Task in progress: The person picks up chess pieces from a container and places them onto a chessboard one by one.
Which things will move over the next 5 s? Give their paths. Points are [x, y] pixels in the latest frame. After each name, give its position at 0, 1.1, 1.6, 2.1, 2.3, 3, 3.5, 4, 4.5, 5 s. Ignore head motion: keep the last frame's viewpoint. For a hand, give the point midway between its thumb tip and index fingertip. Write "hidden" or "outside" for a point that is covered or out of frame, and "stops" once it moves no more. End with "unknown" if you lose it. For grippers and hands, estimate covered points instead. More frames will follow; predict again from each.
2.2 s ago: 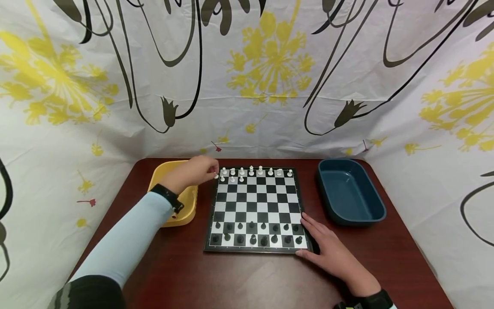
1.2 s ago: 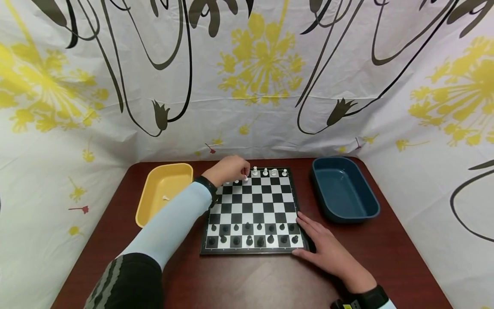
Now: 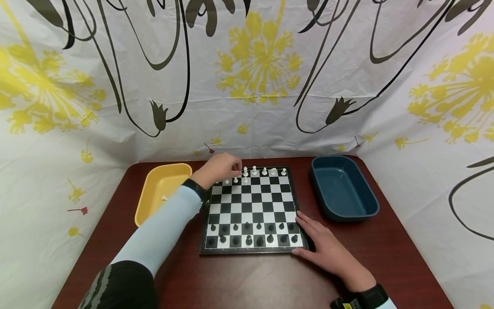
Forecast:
white chess pawn: hidden [169, 218] [169, 218] hidden hidden hidden [168, 189] [205, 180] [230, 174] [251, 173]
left hand: [242, 174] [168, 198] [172, 217] [172, 220] [171, 220] [169, 213] [179, 193] [208, 179] [233, 173] [254, 174]

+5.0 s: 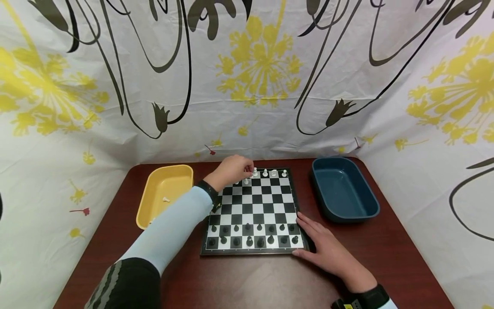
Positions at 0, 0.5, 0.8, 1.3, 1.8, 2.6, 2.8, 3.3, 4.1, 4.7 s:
left hand: [255, 175] [259, 177] [260, 180] [260, 181] [257, 179] [185, 176] [174, 184] [164, 199] [159, 216] [160, 213]

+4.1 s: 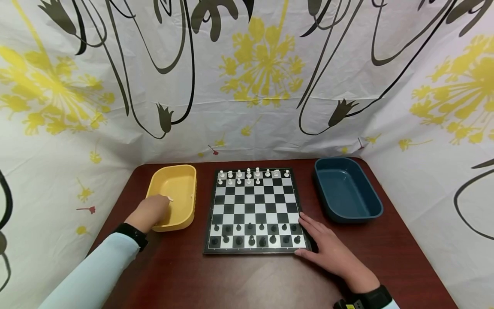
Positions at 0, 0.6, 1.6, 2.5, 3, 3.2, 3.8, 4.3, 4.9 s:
white chess pawn: hidden hidden hidden [244, 169] [266, 172] [267, 174] [268, 181] stops
left hand: [163, 215] [163, 212] [170, 197] [244, 170] [268, 171] [271, 173] [270, 179] [272, 180] [253, 173]

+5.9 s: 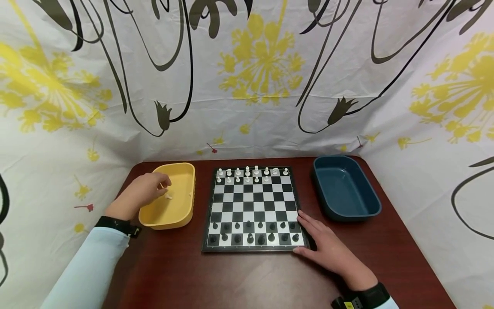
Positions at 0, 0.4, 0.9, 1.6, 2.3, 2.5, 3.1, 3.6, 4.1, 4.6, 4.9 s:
white chess pawn: [168, 197] [169, 196] hidden hidden [168, 186] [177, 183] [206, 172] [243, 166] [273, 172] [278, 175] [277, 178]
left hand: [169, 191] [172, 198] [171, 199] [171, 200] [174, 188] [180, 181] [208, 172] [247, 167] [275, 171] [281, 174] [280, 176]

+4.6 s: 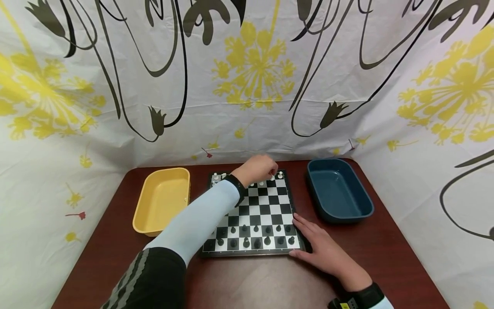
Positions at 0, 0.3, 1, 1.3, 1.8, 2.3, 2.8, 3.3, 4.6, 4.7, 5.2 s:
left hand: [276, 176] [274, 179] [273, 180] [269, 177] [223, 170] [180, 186] [184, 200] [187, 204] [184, 206] stops

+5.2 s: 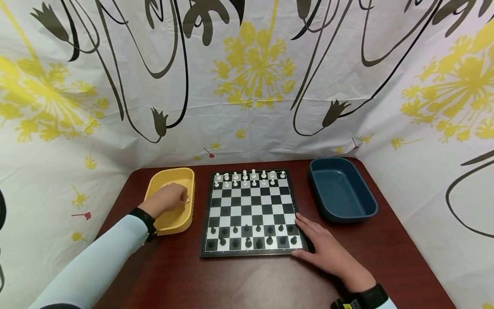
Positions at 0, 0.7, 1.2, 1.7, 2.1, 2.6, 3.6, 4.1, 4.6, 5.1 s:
white chess pawn: [187, 202] [187, 201] [185, 202] [180, 199] [184, 184] [236, 171] [284, 180] stops
left hand: [185, 204] [185, 205] [184, 205] [181, 200] [186, 184] [239, 172] [286, 180] [286, 182] [280, 176] [211, 178]

